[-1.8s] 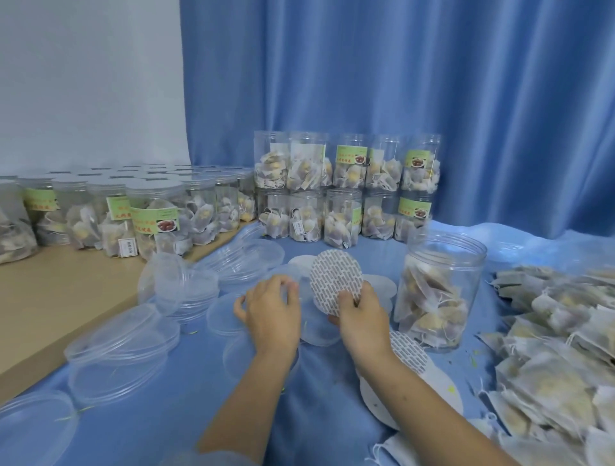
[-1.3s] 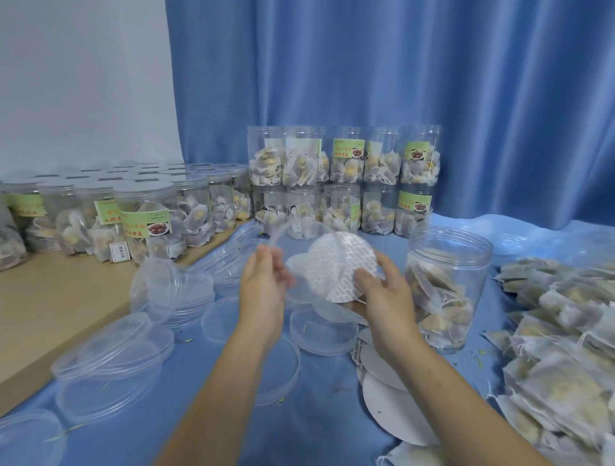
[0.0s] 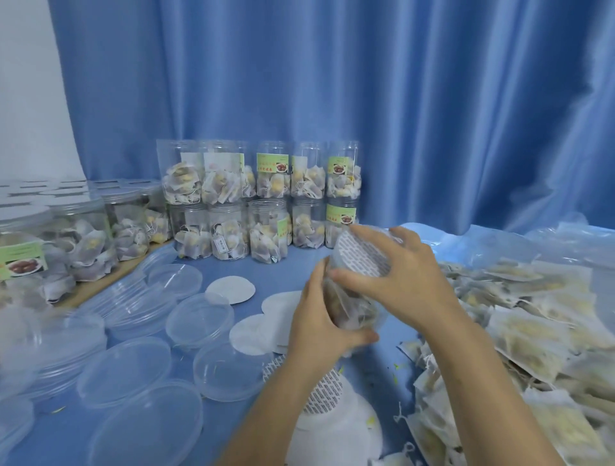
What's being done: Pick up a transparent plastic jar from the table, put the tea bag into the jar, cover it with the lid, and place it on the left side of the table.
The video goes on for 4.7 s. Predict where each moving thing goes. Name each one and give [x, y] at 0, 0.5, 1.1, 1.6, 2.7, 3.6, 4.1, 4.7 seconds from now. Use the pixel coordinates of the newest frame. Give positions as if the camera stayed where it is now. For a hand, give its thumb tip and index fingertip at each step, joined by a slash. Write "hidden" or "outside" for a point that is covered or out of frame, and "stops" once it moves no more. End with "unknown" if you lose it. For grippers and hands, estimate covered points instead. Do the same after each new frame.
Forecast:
clear plastic jar of tea bags: [354, 293] [311, 293] [315, 300] [314, 301] [151, 283] outside stops
clear plastic lid: [363, 254] [348, 279] [349, 295] [346, 300] [141, 210] outside outside hidden
round printed seal liner: [363, 253] [352, 278] [351, 291] [350, 300] [140, 202] outside outside hidden
left hand: [382, 336]/[332, 259] [301, 332]/[305, 256] [299, 331]/[306, 269] [297, 327]/[299, 269] [96, 377]/[50, 268] outside [18, 282]/[20, 258] [272, 230]/[265, 199]
right hand: [330, 276]/[346, 222] [324, 277]/[339, 236] [334, 268]/[349, 300] [331, 260]/[342, 271] [20, 350]/[90, 264] outside [23, 263]/[33, 242] [295, 220]/[303, 205]

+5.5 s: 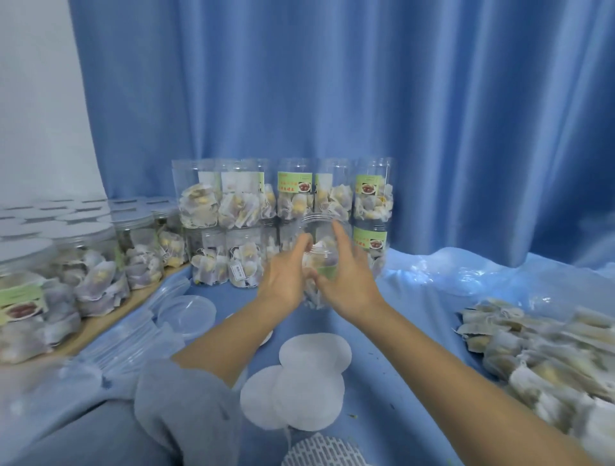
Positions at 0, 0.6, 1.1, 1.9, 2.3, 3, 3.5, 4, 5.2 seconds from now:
clear jar with green label: [319, 259] [437, 457] outside outside outside outside outside outside [407, 423]
clear plastic lid: outside outside outside outside outside outside outside outside [403, 354]
round printed seal liner: [324, 452] [324, 452] [324, 452] [324, 452] [302, 443] [327, 383] [302, 372] [282, 407] [389, 305]
left hand: [312, 260]/[314, 257] [399, 399]/[392, 336] [359, 448]/[333, 387] [260, 452]/[261, 407] outside/[197, 456] [172, 441]/[168, 434] [161, 422]/[240, 412] [210, 441]/[244, 406] [407, 436]/[365, 338]
right hand: [312, 272]/[332, 218] [402, 383]/[440, 322] outside [377, 368]/[378, 331] outside [377, 405]/[381, 462] [325, 420]/[311, 439] outside [365, 374]/[373, 297]

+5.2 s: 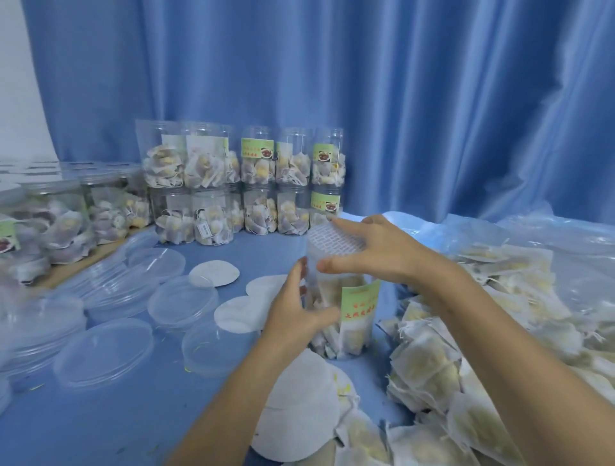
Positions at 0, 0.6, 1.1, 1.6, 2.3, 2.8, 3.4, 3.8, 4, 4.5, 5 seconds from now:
clear jar with green label: [343, 303] [342, 301] [290, 259] [271, 264] [289, 260] [226, 226] outside outside outside stops
clear plastic lid: [338, 242] [344, 248] [335, 229] [322, 247] [326, 230] [258, 206] outside outside outside stops
round printed seal liner: [336, 238] [342, 243] [338, 228] [326, 246] [330, 227] [260, 202] outside outside outside stops
left hand: [343, 312]/[316, 257] [359, 323]/[326, 291] [264, 263]/[273, 253] [245, 264]/[250, 252] [236, 244]/[228, 254] [262, 276]/[223, 193] outside outside outside [137, 209]/[141, 190] [202, 149]/[184, 104]
right hand: [313, 266]/[322, 222] [321, 279]/[327, 216] [324, 249]/[334, 201] [308, 283]/[334, 191] [304, 280]/[321, 220] [227, 266]/[263, 204] outside outside outside [139, 201]/[142, 173] [235, 162]/[239, 143]

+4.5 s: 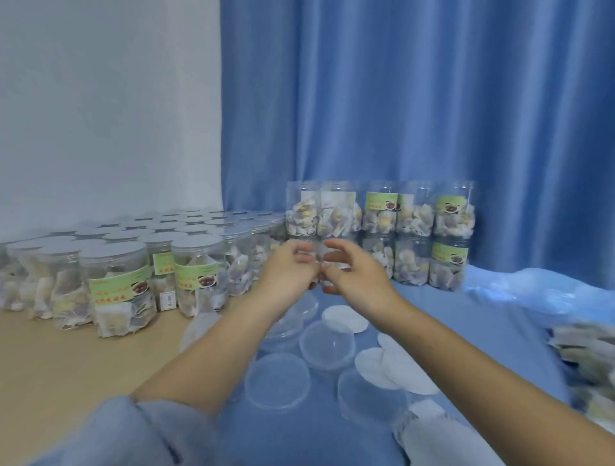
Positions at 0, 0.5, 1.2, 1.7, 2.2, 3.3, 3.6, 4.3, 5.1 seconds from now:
clear jar with white label: [337, 208] [338, 208] [349, 206] [412, 262] [499, 360] [486, 354] [489, 358] [506, 382] [506, 382]
clear plastic lid: [371, 397] [371, 397] [371, 397] [371, 397] [371, 397] [371, 397] [371, 397] [371, 397] [374, 352]
round printed seal liner: hidden hidden hidden hidden hidden [456, 454] [456, 454] [456, 454] [451, 436]
white tea bag: outside outside outside outside outside outside [540, 331] hidden hidden
left hand: [315, 269]/[315, 253] [345, 211]/[331, 174] [354, 208]/[338, 192] [420, 261]/[408, 245] [508, 371]/[485, 307] [483, 377]/[433, 333] [481, 376]/[436, 336] [416, 367]/[394, 370] [364, 314]/[371, 326]
right hand: [319, 264]/[319, 240] [378, 224]/[380, 207] [355, 225]/[376, 187] [404, 276]/[424, 226] [493, 371]/[516, 310] [511, 429]/[516, 433] [557, 303]/[568, 315] [436, 393]/[457, 402] [443, 432]/[454, 397]

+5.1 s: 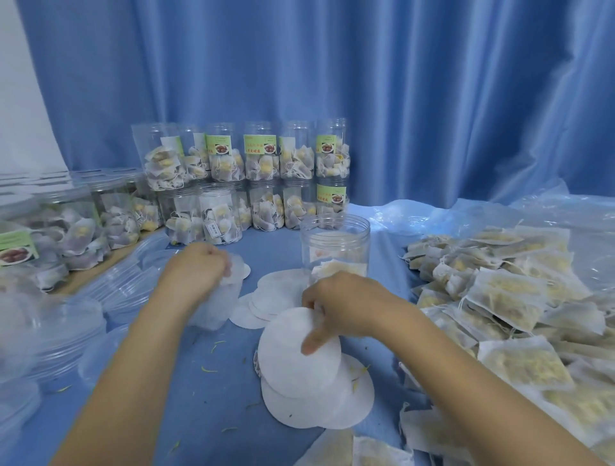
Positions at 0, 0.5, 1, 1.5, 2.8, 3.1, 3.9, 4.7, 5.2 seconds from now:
clear jar with white label: [335, 255] [335, 255] [335, 255] [335, 255] [333, 277] [322, 268] [267, 258] [265, 276] [279, 251]
clear plastic lid: [215, 291] [233, 234] [289, 241] [304, 219] [336, 231] [327, 227] [317, 247] [304, 240] [295, 201]
round printed seal liner: [299, 352] [309, 232] [300, 239] [306, 219] [338, 228] [329, 227] hidden [309, 237] [296, 196]
left hand: [223, 257]/[229, 267] [228, 227]/[236, 228] [302, 227]/[326, 231] [267, 164]/[264, 221] [261, 216]/[264, 221] [276, 228]/[278, 248] [231, 226]/[232, 226] [228, 244]/[246, 252] [245, 241]/[270, 248]
right hand: [297, 351]/[309, 317] [322, 238]/[325, 224] [303, 248]/[308, 234] [341, 182]/[329, 172] [308, 263]/[302, 205] [299, 263]/[292, 201] [309, 273]/[296, 199] [282, 262]/[301, 186] [294, 237]/[331, 136]

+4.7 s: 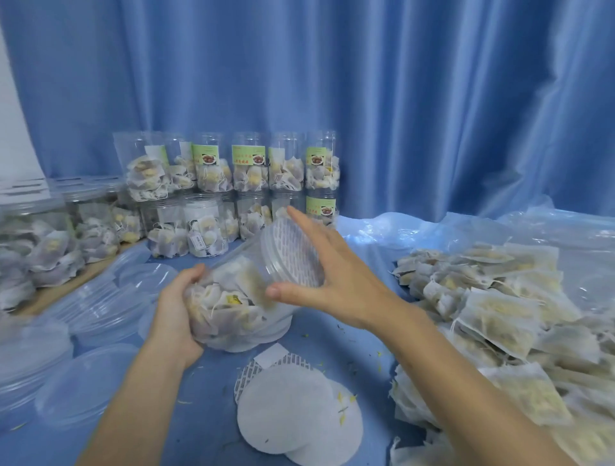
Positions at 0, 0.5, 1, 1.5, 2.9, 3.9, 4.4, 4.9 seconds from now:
clear jar with white label: [250, 293] [265, 266] [260, 245] [69, 277] outside stops
clear plastic lid: [291, 255] [280, 215] [282, 195] [103, 208] outside stops
round printed seal liner: [296, 252] [282, 210] [284, 190] [103, 200] outside stops
clear jar with barcode label: [206, 227] [206, 227] [206, 227] [206, 227] [206, 227] [204, 223] [216, 205] [297, 249]
left hand: [209, 262]/[228, 271] [228, 259]/[254, 268] [225, 290]/[226, 248] outside [4, 257]/[10, 234] [198, 225]/[199, 200] [218, 203]/[211, 196] [301, 239]/[281, 202]
right hand: [264, 286]/[286, 204] [275, 263]/[317, 153] [235, 246]/[317, 156] outside outside [247, 220]/[249, 214] [229, 220]/[240, 175] [287, 274]/[309, 201]

